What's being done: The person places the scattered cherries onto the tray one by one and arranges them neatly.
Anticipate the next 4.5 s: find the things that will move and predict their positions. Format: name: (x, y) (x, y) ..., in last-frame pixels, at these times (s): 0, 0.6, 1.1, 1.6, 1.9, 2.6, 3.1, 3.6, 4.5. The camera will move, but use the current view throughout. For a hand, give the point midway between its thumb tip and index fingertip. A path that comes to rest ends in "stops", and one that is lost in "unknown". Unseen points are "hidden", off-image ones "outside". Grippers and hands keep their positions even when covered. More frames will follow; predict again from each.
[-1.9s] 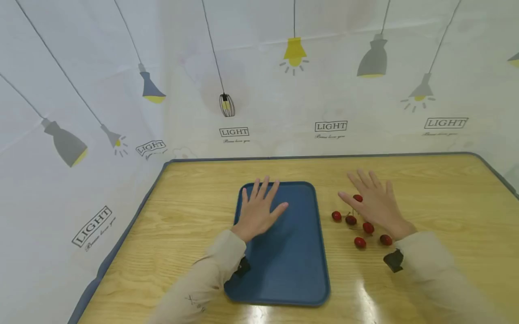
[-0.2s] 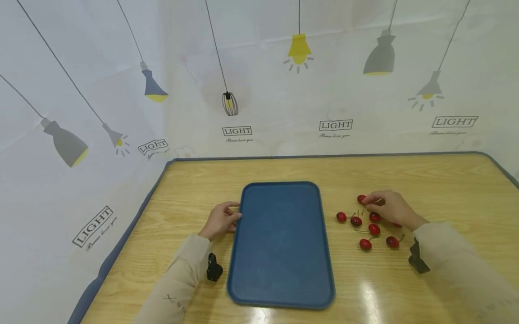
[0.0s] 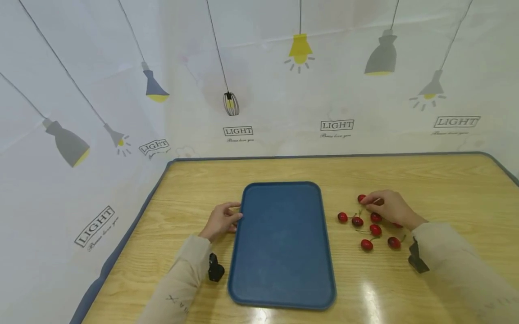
red cherry: (362, 199) (362, 197) (362, 200) (363, 203) (355, 200) (326, 202) (298, 210) (273, 212) (259, 217)
right hand: (360, 204) (359, 203) (358, 200) (357, 196) (352, 193) (323, 191) (294, 198) (274, 199) (259, 204)

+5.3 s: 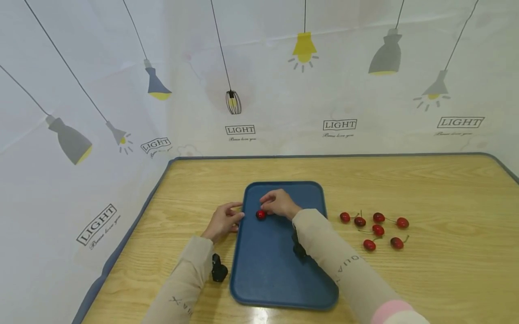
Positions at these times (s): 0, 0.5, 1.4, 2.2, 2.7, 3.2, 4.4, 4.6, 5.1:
right hand: (262, 203) (262, 205) (267, 198) (338, 192) (374, 199) (379, 210) (378, 214) (378, 212) (378, 209)

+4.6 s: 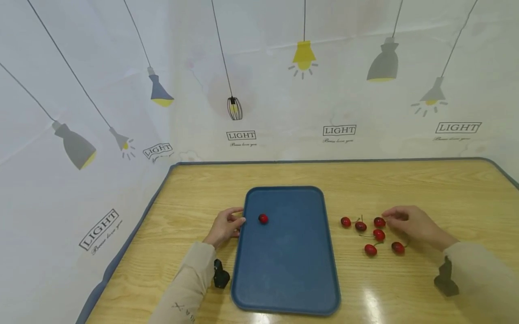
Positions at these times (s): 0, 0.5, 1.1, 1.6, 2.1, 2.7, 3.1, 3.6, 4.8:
red cherry: hidden hidden (384, 215) (343, 212) (310, 214) (288, 215) (281, 218) stops
right hand: (379, 216) (378, 212) (368, 200) (332, 197) (302, 200) (283, 201) (278, 203) stops

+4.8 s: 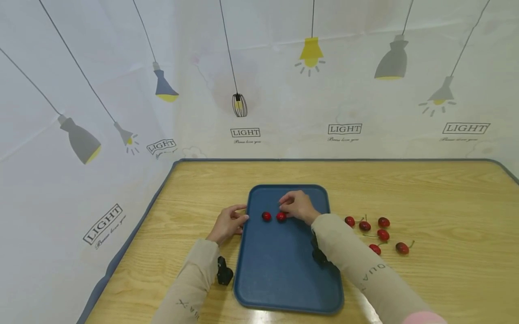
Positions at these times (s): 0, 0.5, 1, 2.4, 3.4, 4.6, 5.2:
right hand: (280, 204) (280, 205) (279, 205) (289, 204) (362, 201) (371, 218) (373, 222)

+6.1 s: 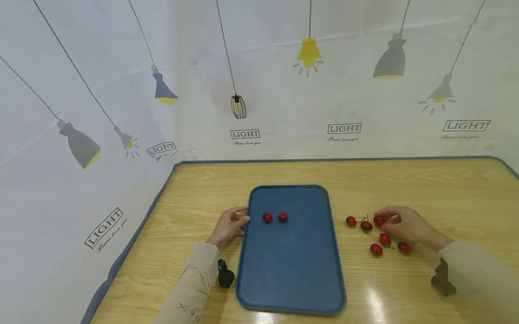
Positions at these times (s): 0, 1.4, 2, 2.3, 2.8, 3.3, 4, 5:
red cherry: (379, 220) (373, 221) (368, 216) (368, 215) (365, 215) (349, 213) (311, 215) (299, 216)
right hand: (372, 219) (369, 208) (366, 202) (368, 199) (364, 198) (345, 195) (309, 198) (296, 200)

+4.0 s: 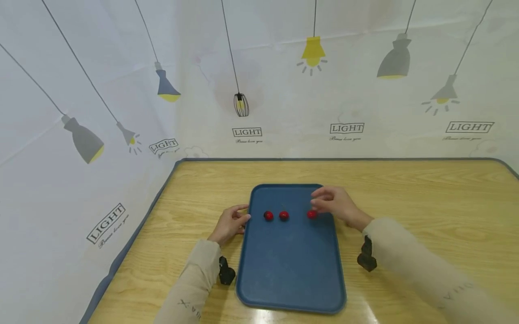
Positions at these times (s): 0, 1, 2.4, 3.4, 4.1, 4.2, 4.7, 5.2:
red cherry: (312, 214) (300, 215) stops
right hand: (311, 197) (298, 199) (297, 201) (300, 200) (324, 194) (332, 195) (361, 213) (362, 229)

